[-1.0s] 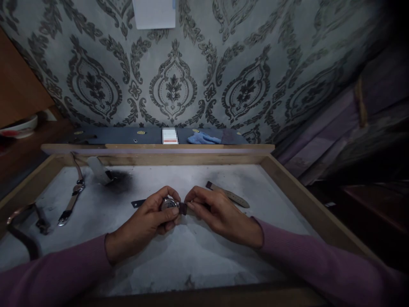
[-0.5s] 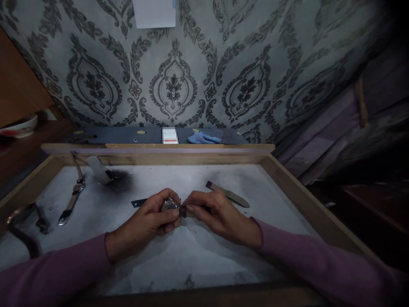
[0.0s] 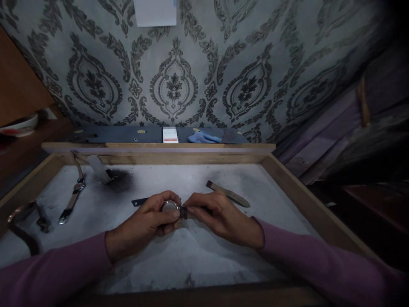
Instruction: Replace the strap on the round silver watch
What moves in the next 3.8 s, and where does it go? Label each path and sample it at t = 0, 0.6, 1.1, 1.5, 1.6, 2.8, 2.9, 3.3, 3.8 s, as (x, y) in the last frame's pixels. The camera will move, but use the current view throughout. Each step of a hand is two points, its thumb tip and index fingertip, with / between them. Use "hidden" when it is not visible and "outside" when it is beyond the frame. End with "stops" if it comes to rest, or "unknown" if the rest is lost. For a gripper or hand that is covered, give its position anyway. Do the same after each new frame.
right hand: (188, 208)/(186, 216) (188, 208)/(186, 214) (188, 208)/(185, 216) (188, 208)/(185, 215) (188, 208)/(185, 215) (188, 209)/(183, 214) (189, 209)/(184, 214) (188, 207)/(183, 208) (189, 204)/(182, 206)

